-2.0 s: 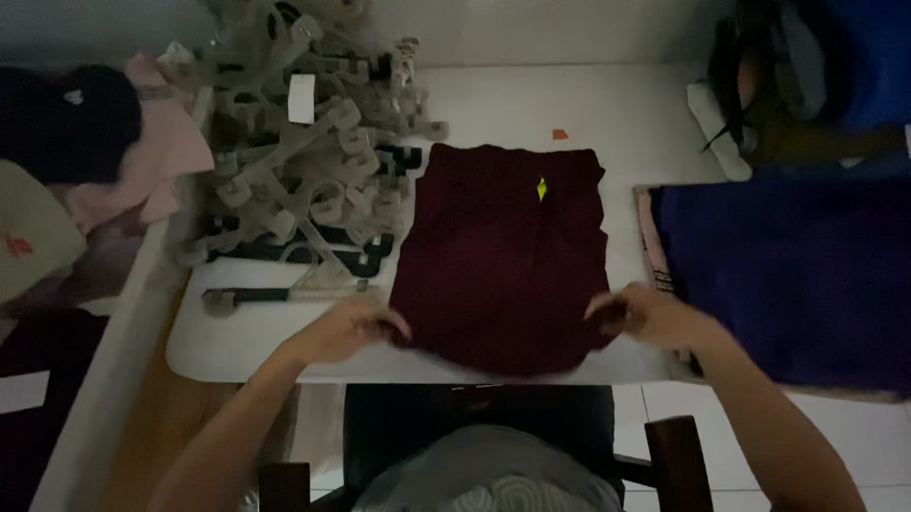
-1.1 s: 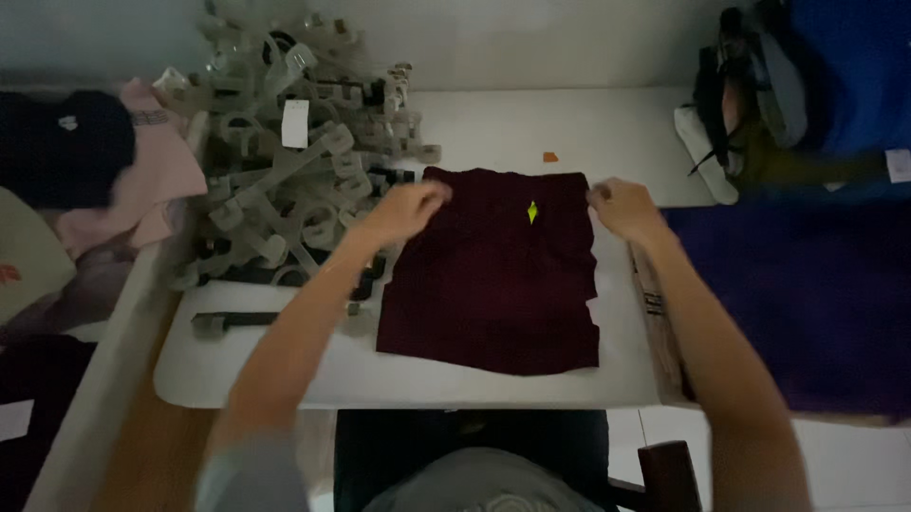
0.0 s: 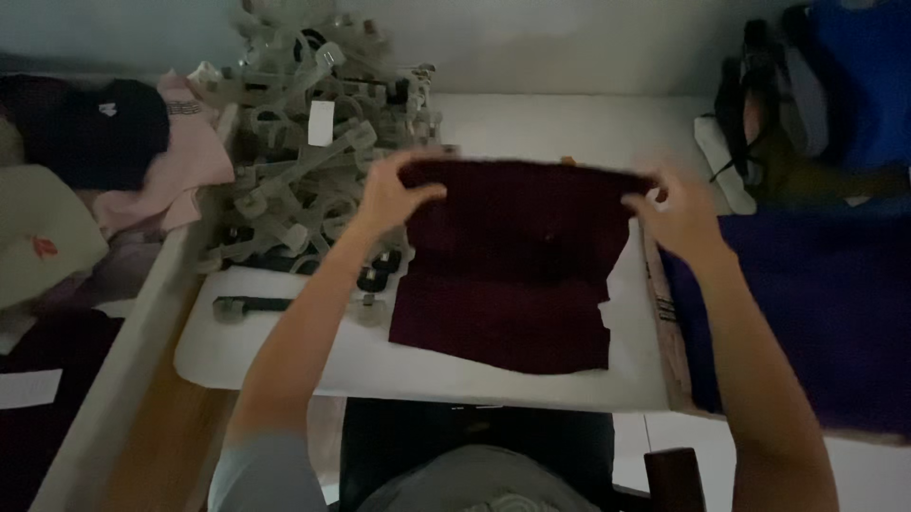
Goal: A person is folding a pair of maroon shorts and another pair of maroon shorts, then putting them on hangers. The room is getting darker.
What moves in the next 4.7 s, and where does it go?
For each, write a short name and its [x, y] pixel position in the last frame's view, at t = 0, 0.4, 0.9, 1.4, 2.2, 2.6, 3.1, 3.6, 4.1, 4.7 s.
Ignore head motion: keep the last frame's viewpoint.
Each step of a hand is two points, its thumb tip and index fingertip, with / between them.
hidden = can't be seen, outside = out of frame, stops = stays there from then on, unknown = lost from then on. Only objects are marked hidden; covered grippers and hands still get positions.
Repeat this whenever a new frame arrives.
maroon shorts: [510, 259] [483, 298] [439, 321] [416, 296] [455, 270] [447, 276] [435, 286] [457, 282] [442, 268] [406, 273]
black clip hanger: [299, 260] [299, 260] [299, 260] [299, 260] [299, 260] [300, 255] [283, 251] [250, 214] [237, 99] [364, 132]
left hand: [458, 194]/[442, 165] [448, 248]/[442, 232] [445, 257]/[435, 238] [446, 250]/[440, 219] [451, 265]/[442, 236] [462, 251]/[454, 217] [455, 255]/[451, 223] [469, 259]/[481, 232] [434, 270]/[447, 254] [370, 214]/[382, 207]
right hand: [627, 202]/[640, 192] [609, 263]/[612, 255] [428, 274]/[428, 248] [272, 285]/[280, 285] [317, 194]/[330, 197] [270, 281]/[279, 276] [220, 276]/[240, 268] [193, 208]/[183, 178] [244, 32]/[237, 12] [404, 79]/[404, 77]

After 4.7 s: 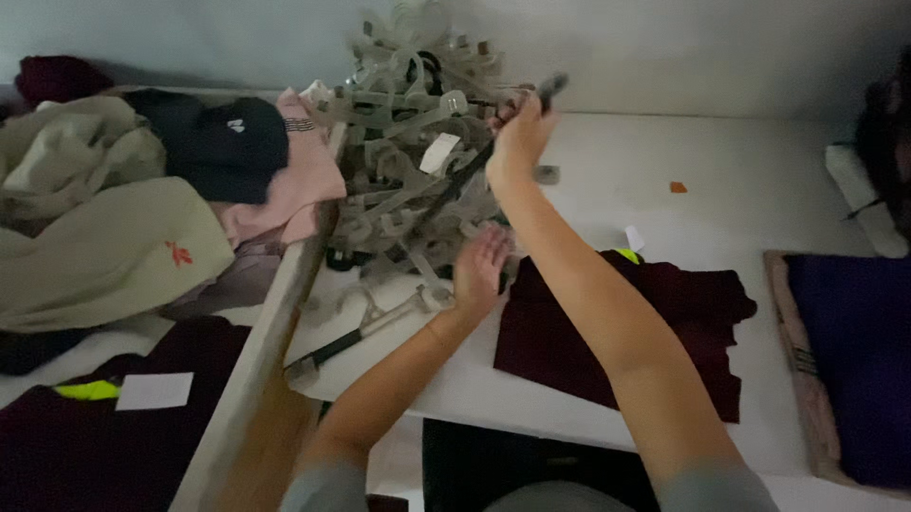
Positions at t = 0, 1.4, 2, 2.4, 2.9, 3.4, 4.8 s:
maroon shorts: [641, 327] [641, 327] [628, 365] [637, 356] [633, 352] [639, 353] [650, 352]
black clip hanger: [484, 159] [539, 141] [695, 287] [691, 288] [689, 283] [682, 282] [689, 253]
left hand: [483, 242]/[492, 233] [386, 229]/[398, 253] [578, 259]/[591, 258] [590, 288]/[597, 270] [588, 285]/[590, 264] [590, 278]/[589, 259] [573, 279]/[561, 263]
right hand: [535, 107]/[532, 105] [600, 88]/[584, 95] [606, 281]/[633, 281] [596, 290]/[628, 289] [604, 283]/[620, 278] [597, 295]/[608, 266] [601, 262]/[616, 229]

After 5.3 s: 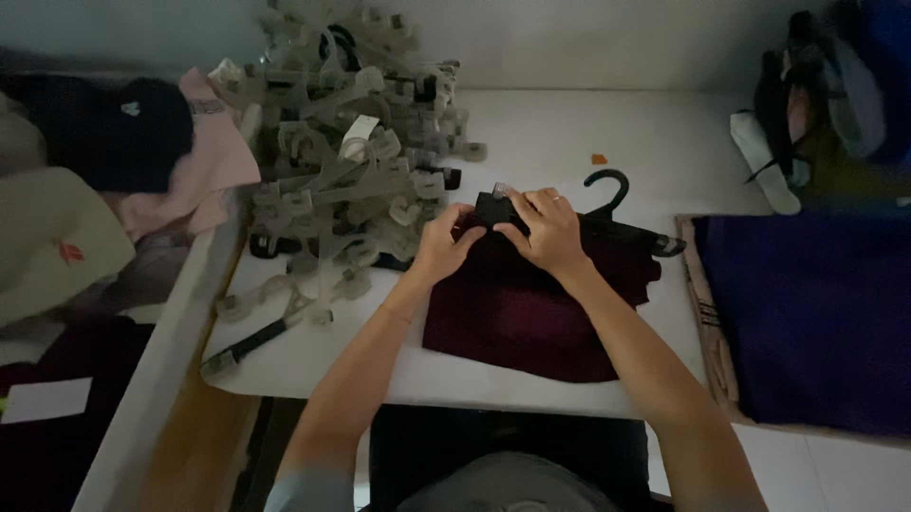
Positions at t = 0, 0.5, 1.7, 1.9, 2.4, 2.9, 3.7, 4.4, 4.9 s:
maroon shorts: [530, 306] [530, 307] [528, 306] [527, 310] [528, 311] [529, 308] [528, 297] [549, 299] [549, 299]
black clip hanger: [587, 225] [582, 229] [578, 235] [576, 237] [577, 237] [578, 233] [562, 219] [549, 214] [547, 220]
left hand: [486, 231]/[476, 221] [484, 238]/[468, 229] [485, 229]/[481, 215] [489, 229]/[476, 216] [486, 232]/[482, 222] [486, 232]/[480, 222] [476, 217]/[462, 224] [619, 213]/[617, 193] [629, 245]/[627, 225]
right hand: [498, 233]/[509, 200] [495, 237]/[504, 206] [497, 235]/[500, 219] [497, 235]/[502, 218] [494, 242]/[490, 211] [493, 246]/[490, 211] [513, 229]/[517, 195] [641, 227]/[635, 221] [645, 220]/[648, 232]

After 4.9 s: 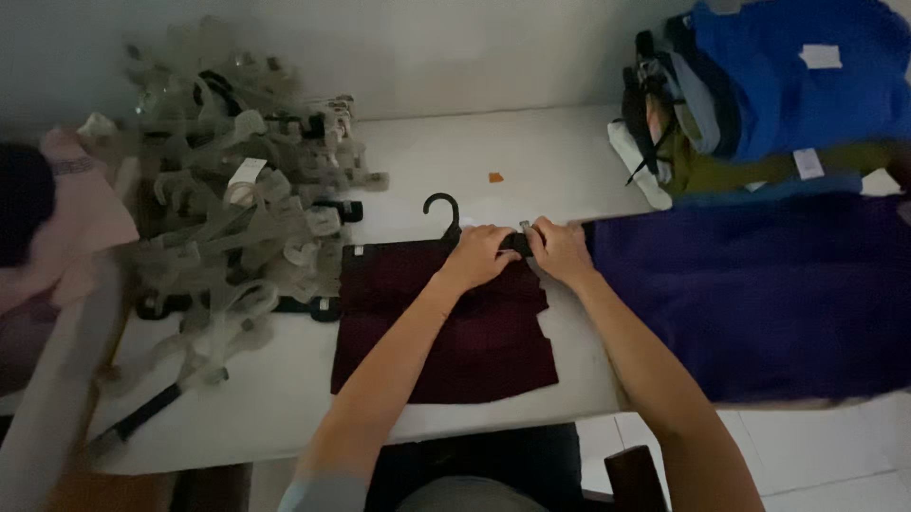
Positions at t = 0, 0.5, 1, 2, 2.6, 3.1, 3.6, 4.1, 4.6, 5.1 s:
black clip hanger: [441, 245] [433, 242] [432, 239] [448, 248] [453, 249] [457, 256] stops
left hand: [519, 259]/[516, 240] [510, 229]/[501, 220] [503, 212]/[498, 216] [523, 232]/[510, 226] [525, 239]/[508, 236] [520, 236]/[507, 243] [520, 233]/[522, 235] [540, 231]/[520, 237] [541, 247]/[520, 248] [540, 249]/[522, 251]
right hand: [530, 234]/[536, 244] [494, 275]/[526, 275] [504, 260]/[516, 251] [542, 226]/[546, 226] [543, 227]/[548, 221] [551, 232]/[551, 235] [555, 229]/[569, 227] [551, 226]/[570, 230] [554, 217]/[535, 222] [553, 222]/[537, 240]

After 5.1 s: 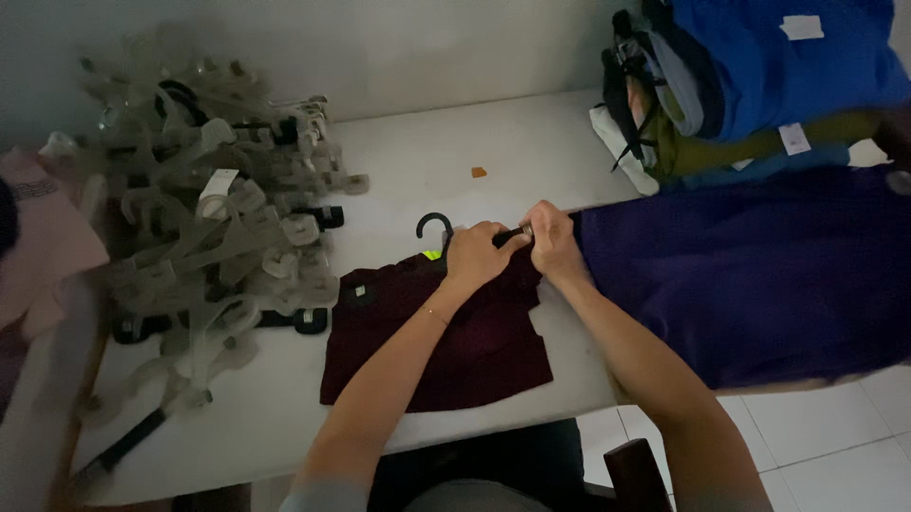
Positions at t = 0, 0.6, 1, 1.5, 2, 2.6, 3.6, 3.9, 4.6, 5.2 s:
maroon shorts: [447, 330] [435, 314] [433, 296] [591, 195] [752, 281] [760, 288] [732, 288] [732, 288] [659, 309] [650, 297]
black clip hanger: [446, 257] [428, 228] [435, 198] [772, 22] outside outside outside outside [808, 248] [787, 251]
stack of navy and beige shorts on hangers: [752, 280] [752, 280] [752, 280] [752, 280] [752, 280] [752, 280] [752, 280] [602, 290] [842, 241] [843, 270]
left hand: [526, 240]/[508, 242] [518, 249]/[492, 205] [427, 322]/[370, 292] [471, 318]/[469, 281] [634, 238]/[618, 226] [713, 260]/[714, 203] [463, 268]/[451, 239] [469, 275]/[460, 245] [825, 243]/[776, 240] [806, 254]/[795, 249]
right hand: [538, 212]/[524, 231] [510, 246]/[513, 240] [535, 245]/[545, 247] [900, 240]/outside outside outside outside outside [798, 254]/[852, 254] [836, 264]/[844, 250]

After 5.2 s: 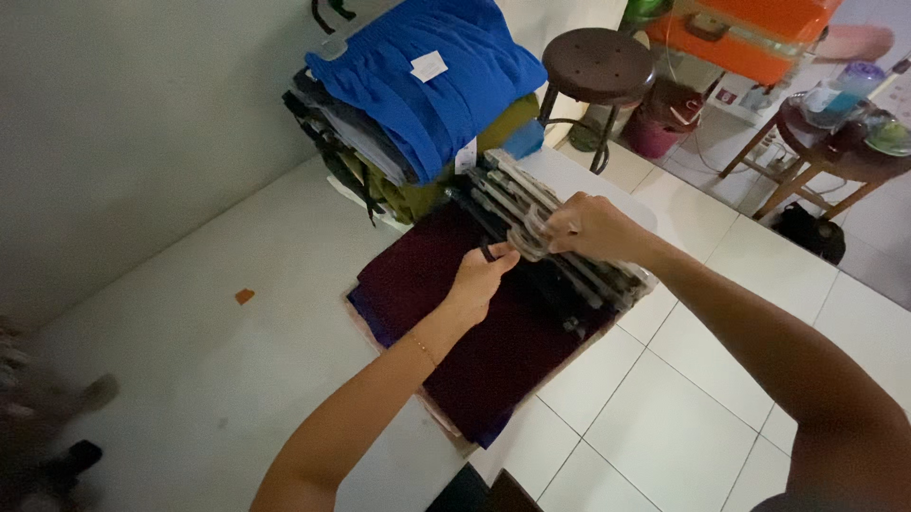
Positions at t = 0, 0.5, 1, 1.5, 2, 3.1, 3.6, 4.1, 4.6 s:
maroon shorts: [463, 320] [460, 321] [533, 248] [512, 278] [499, 356] [443, 370] [363, 357] [359, 341] hidden
black clip hanger: [512, 259] [509, 258] [626, 113] [544, 172] [454, 281] [431, 327] [372, 313] [365, 311] [383, 292]
stack of navy and beige shorts on hangers: [548, 263] [543, 261] [582, 294] [582, 248] [553, 267] [522, 304] [469, 343] [470, 355] [466, 353]
left hand: [523, 258]/[519, 251] [520, 241]/[521, 274] [471, 375]/[474, 335] [424, 290]/[421, 266] [455, 245]/[436, 265] [407, 393]/[413, 440] [416, 415]/[419, 433] [431, 380]/[391, 401] [362, 382]/[338, 391]
right hand: [544, 257]/[547, 237] [514, 265]/[530, 251] [659, 115]/[638, 96] [558, 168]/[589, 162] [483, 319]/[489, 314] [565, 295]/[571, 322] [488, 251]/[496, 209] [430, 295]/[474, 277] [476, 303]/[509, 303]

